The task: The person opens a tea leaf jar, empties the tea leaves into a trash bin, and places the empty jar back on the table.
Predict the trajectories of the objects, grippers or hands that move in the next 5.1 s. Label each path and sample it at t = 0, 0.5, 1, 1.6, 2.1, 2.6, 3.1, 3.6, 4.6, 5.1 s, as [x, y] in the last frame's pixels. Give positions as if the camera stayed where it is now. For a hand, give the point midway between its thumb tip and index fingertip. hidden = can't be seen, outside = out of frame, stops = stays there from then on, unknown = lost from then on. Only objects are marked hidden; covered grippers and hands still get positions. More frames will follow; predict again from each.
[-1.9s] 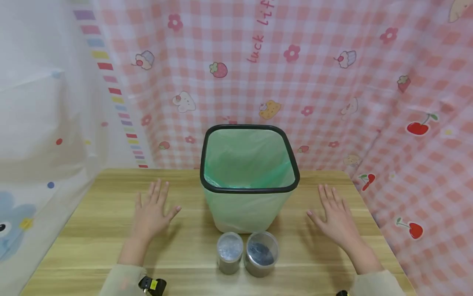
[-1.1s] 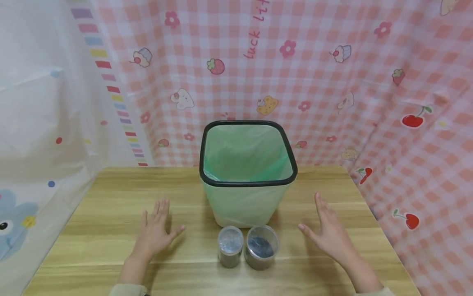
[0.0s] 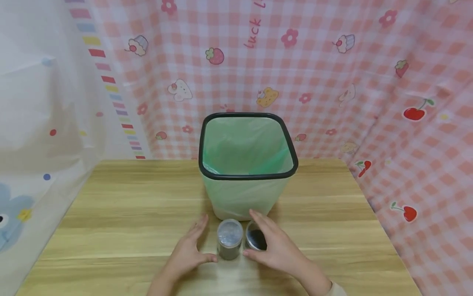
clear round jar lid: [230, 232] [230, 232] [231, 233] [231, 235] [237, 229] [249, 228] [251, 229] [250, 230] [249, 235] [253, 230]
left hand: [214, 234] [228, 236] [232, 234] [231, 234] [232, 231] [240, 230] [243, 233] [242, 232] [244, 238] [245, 231]
right hand: [244, 226] [232, 228] [226, 228] [226, 229] [234, 221] [237, 218] [238, 221] [236, 224] [235, 230] [238, 222]

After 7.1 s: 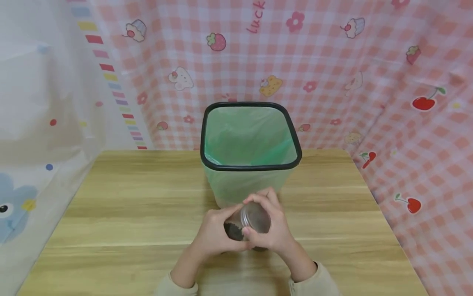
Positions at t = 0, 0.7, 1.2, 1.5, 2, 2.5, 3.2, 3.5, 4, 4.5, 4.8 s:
narrow clear plastic tea jar: [238, 227] [232, 241] [238, 223] [238, 226] [232, 241] [229, 251] [236, 221] [237, 225] [235, 241] [232, 266] [233, 250]
clear round jar lid: [256, 218] [254, 227] [256, 212] [256, 215] [253, 226] [251, 238] [254, 211] [255, 214] [253, 228] [252, 252] [251, 231]
left hand: [250, 220] [244, 232] [250, 216] [251, 219] [244, 231] [239, 239] [247, 215] [249, 217] [248, 233] [243, 244] [244, 238]
right hand: [241, 212] [239, 219] [246, 201] [243, 208] [238, 218] [235, 234] [253, 198] [242, 203] [239, 220] [238, 249] [249, 225]

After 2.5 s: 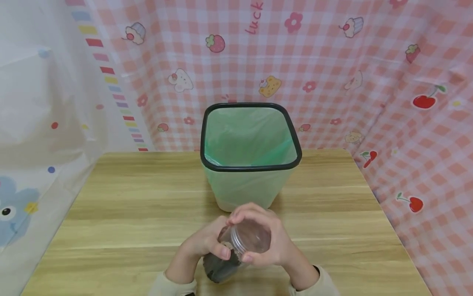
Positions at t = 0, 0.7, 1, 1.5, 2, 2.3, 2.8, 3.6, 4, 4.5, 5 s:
narrow clear plastic tea jar: [229, 252] [236, 221] [238, 225] [235, 242] [232, 267] [234, 250] [234, 227] [233, 265] [235, 246] [238, 228] [233, 243]
clear round jar lid: [251, 238] [254, 211] [255, 214] [253, 228] [252, 252] [251, 231] [251, 216] [251, 248] [250, 231] [252, 217] [251, 236]
left hand: [240, 239] [247, 215] [249, 217] [248, 234] [243, 244] [244, 239] [246, 221] [242, 249] [244, 237] [246, 223] [243, 239]
right hand: [235, 234] [253, 198] [242, 203] [239, 220] [238, 249] [248, 225] [247, 208] [246, 241] [259, 208] [247, 209] [244, 228]

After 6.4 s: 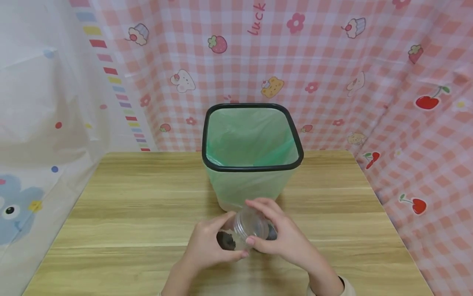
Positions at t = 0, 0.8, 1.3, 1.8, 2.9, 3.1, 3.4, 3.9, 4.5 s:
clear round jar lid: [251, 225] [247, 220] [249, 219] [247, 225] [248, 222] [248, 224] [248, 226] [249, 226] [261, 224]

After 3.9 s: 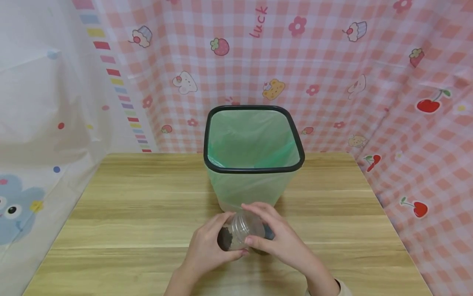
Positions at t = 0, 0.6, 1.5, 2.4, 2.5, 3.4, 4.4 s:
clear round jar lid: [251, 227] [263, 226] [300, 226] [298, 229] [298, 229] [299, 233] [301, 236]
left hand: [241, 229] [240, 230] [236, 231] [236, 231] [236, 231] [232, 224] [234, 221]
right hand: [242, 219] [253, 219] [292, 219] [292, 223] [292, 224] [295, 221] [300, 145]

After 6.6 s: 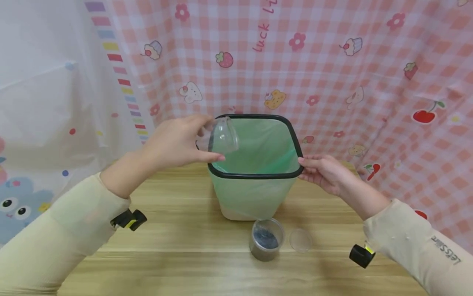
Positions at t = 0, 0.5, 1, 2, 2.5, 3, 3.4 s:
left hand: [218, 142] [222, 141] [224, 138] [223, 137] [220, 134] stops

